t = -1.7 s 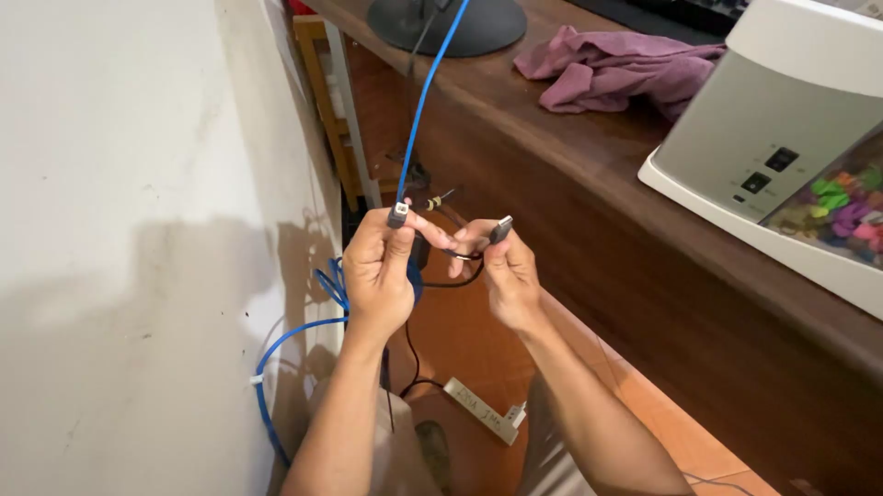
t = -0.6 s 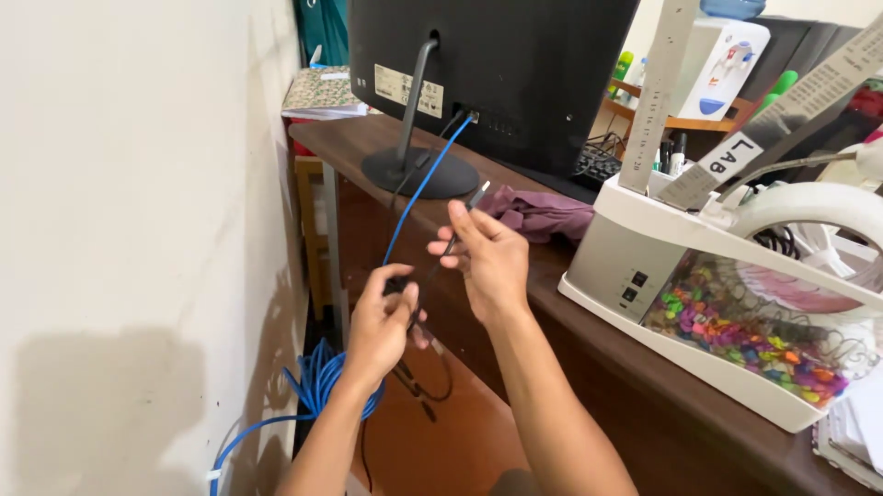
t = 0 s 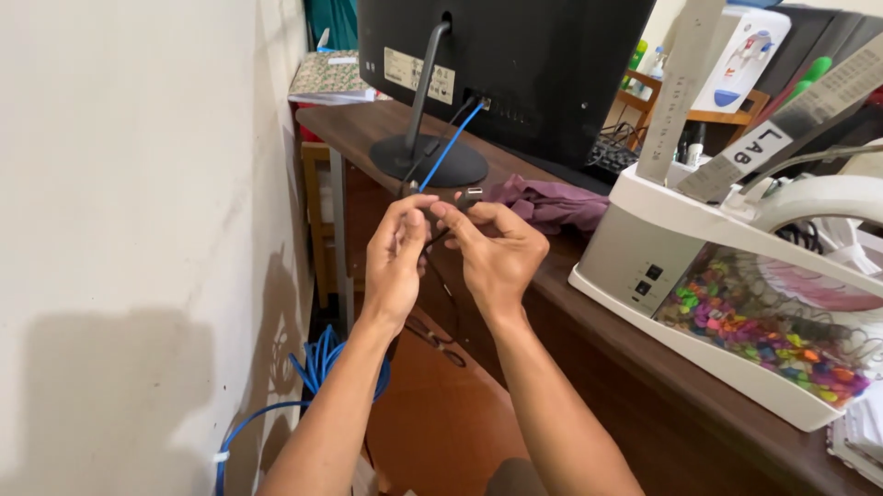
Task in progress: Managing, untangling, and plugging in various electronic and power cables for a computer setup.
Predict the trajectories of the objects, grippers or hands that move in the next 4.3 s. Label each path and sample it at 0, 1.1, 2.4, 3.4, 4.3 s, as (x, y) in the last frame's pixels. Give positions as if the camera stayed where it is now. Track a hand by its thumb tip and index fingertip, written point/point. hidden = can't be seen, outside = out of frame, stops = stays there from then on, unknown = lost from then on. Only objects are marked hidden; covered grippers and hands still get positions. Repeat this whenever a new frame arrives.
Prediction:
black USB printer cable: (435, 324) (454, 178) (461, 264) (456, 211) (449, 270)
left hand: (418, 213)/(435, 202) (471, 165)/(458, 160) (493, 114)/(487, 111) (480, 125)/(472, 121) (497, 116)/(489, 111)
right hand: (449, 204)/(454, 203) (449, 216)/(462, 183) (475, 198)/(498, 152) (471, 204)/(490, 161) (471, 203)/(491, 166)

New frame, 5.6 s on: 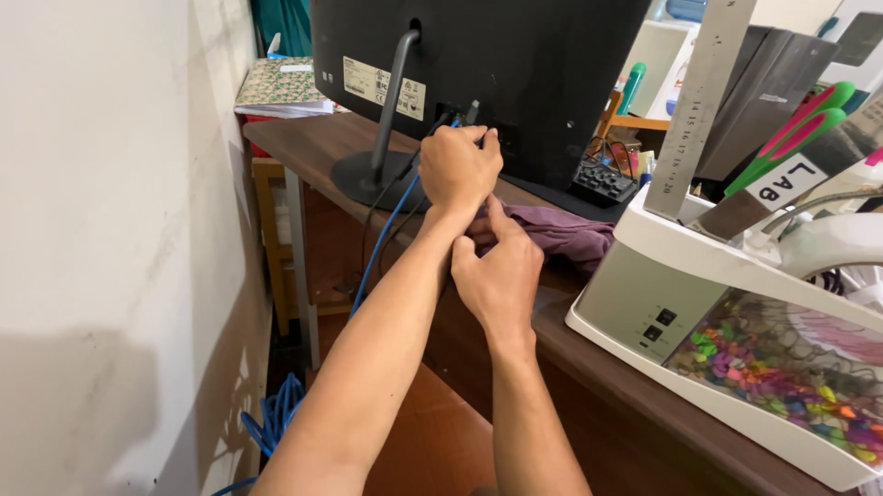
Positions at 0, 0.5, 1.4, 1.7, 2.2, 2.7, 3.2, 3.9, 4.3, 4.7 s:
black USB printer cable: (473, 220) (444, 290) (430, 254) (391, 301) (441, 340) (433, 348) (427, 354) (431, 353) (425, 333) (428, 332)
black power adapter with cord: (367, 234) (367, 234) (367, 234) (367, 234) (367, 234) (367, 234) (367, 234) (363, 344) (395, 408) (383, 409)
left hand: (494, 131)/(486, 127) (492, 133)/(481, 130) (428, 260)/(428, 234) (393, 282)/(408, 272) (438, 334)/(452, 344) (449, 395)/(423, 352) (435, 348)/(443, 337) (373, 332)/(364, 322) (388, 344)/(399, 348) (378, 345)/(385, 350)
right hand: (465, 236)/(486, 190) (464, 236)/(482, 191) (433, 279)/(435, 247) (457, 384)/(445, 380) (465, 297)/(430, 302) (433, 337)/(419, 350) (441, 373)/(446, 343) (435, 347)/(414, 350) (427, 336)/(414, 333) (432, 342)/(417, 334)

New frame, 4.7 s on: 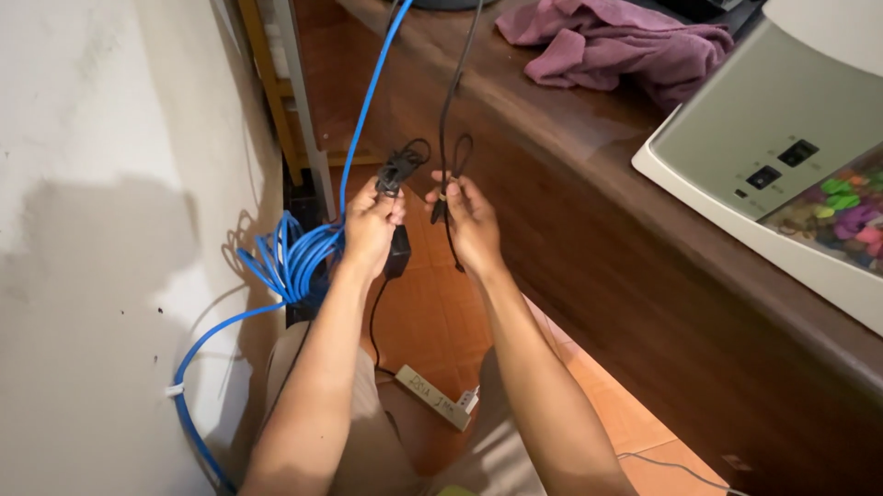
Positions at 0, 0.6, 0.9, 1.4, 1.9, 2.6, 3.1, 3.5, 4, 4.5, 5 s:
black USB printer cable: (448, 172) (405, 175) stops
black power adapter with cord: (397, 251) (394, 247) (360, 217) stops
slim white power strip: (432, 397) (432, 397) (432, 397) (432, 397) (464, 400) (441, 390) stops
black power cord with white tag: hidden hidden hidden hidden hidden hidden (330, 304) (330, 304) (339, 310) (306, 263) (303, 252)
left hand: (392, 187)/(400, 192) (396, 204)/(396, 188) (405, 264)/(378, 242) (402, 404)/(394, 407) (425, 407)/(416, 415) (355, 392)/(357, 401) (364, 367)/(358, 377) (384, 374)/(373, 379) (380, 374)/(376, 373) (381, 331)/(367, 327) (341, 309)/(336, 297)
right hand: (452, 186)/(435, 177) (453, 210)/(442, 202) (459, 279)/(455, 277) (434, 398)/(436, 401) (469, 415)/(477, 403) (359, 389)/(362, 389) (407, 396)/(402, 391) (405, 391)/(403, 385) (405, 382)/(412, 380) (389, 332)/(385, 340) (353, 291)/(347, 293)

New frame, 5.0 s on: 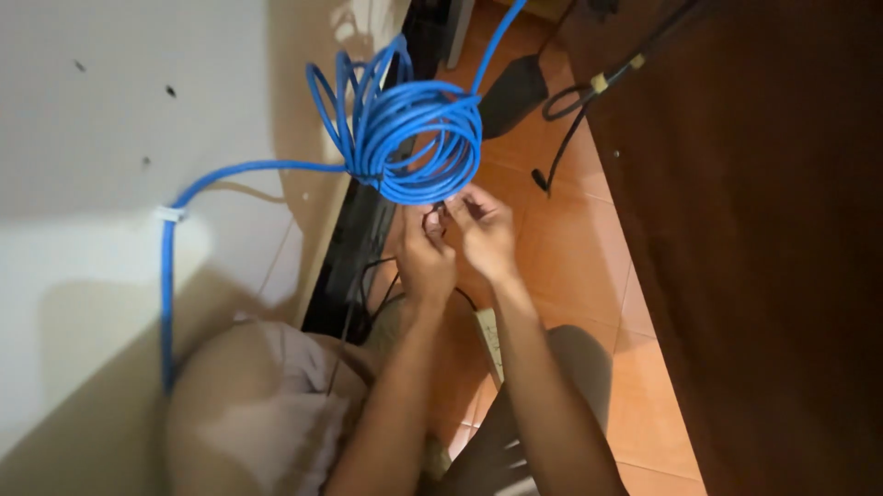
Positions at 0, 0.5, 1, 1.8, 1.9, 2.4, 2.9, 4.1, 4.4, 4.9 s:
left hand: (429, 213)/(430, 196) (469, 226)/(451, 219) (452, 213)/(457, 196) (447, 192)/(457, 223) (477, 181)/(466, 149) unknown
right hand: (451, 196)/(443, 194) (477, 220)/(471, 213) (454, 220)/(449, 213) (524, 129)/(493, 154) (534, 197)/(505, 206) (700, 238)/(627, 208) unknown

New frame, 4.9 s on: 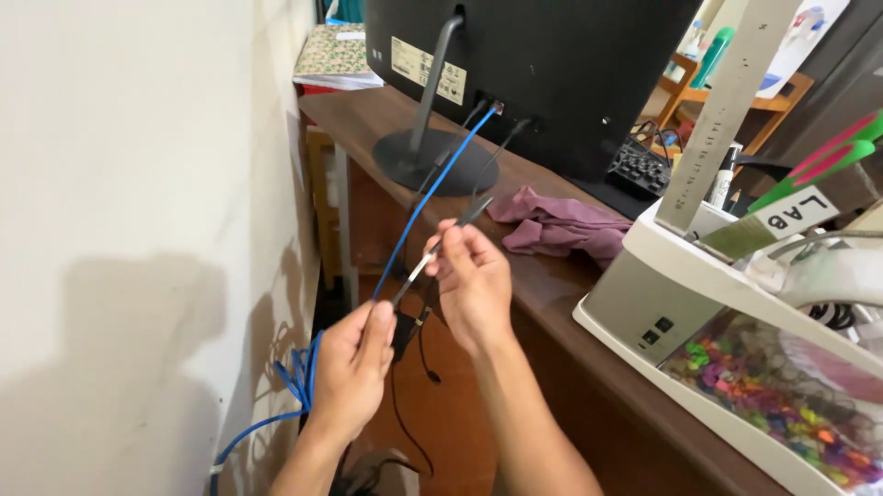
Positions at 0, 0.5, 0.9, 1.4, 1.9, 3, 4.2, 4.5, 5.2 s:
black power cord with white tag: (417, 271) (436, 268) (419, 297) (429, 402) (437, 477) (372, 485) (396, 467) (379, 444) (379, 446)
left hand: (383, 307)/(386, 343) (407, 293)/(410, 325) (399, 315)/(404, 344) (411, 413)/(420, 435) (422, 482)/(416, 492) (339, 475)/(335, 476) outside outside unknown
right hand: (454, 231)/(441, 228) (455, 235)/(462, 233) (429, 275)/(427, 266) (439, 387)/(430, 388) (456, 459)/(453, 457) outside (418, 490)/outside (422, 475)/outside (415, 409)/(405, 431)

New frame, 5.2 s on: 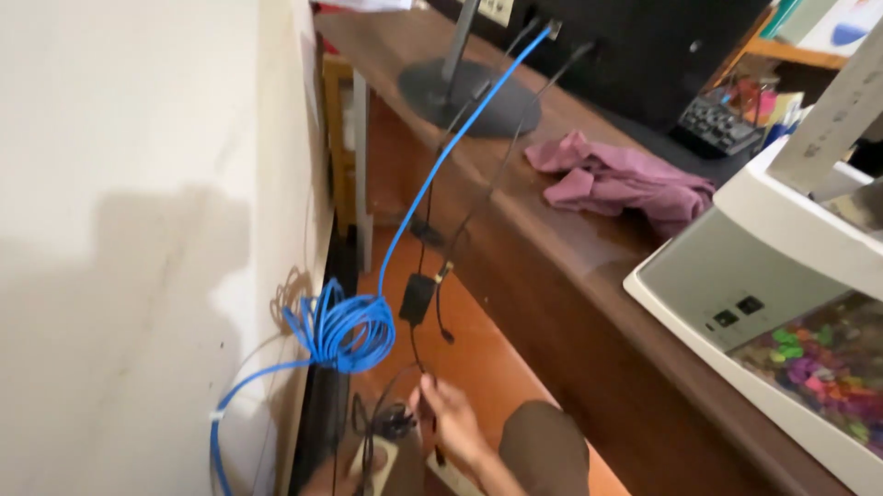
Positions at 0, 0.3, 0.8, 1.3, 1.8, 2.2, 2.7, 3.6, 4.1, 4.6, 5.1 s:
black power cord with white tag: (386, 413) (383, 450) (343, 492) outside outside outside hidden hidden hidden hidden hidden
right hand: (427, 379)/(415, 400) (418, 375)/(412, 385) (453, 302)/(460, 310) unknown

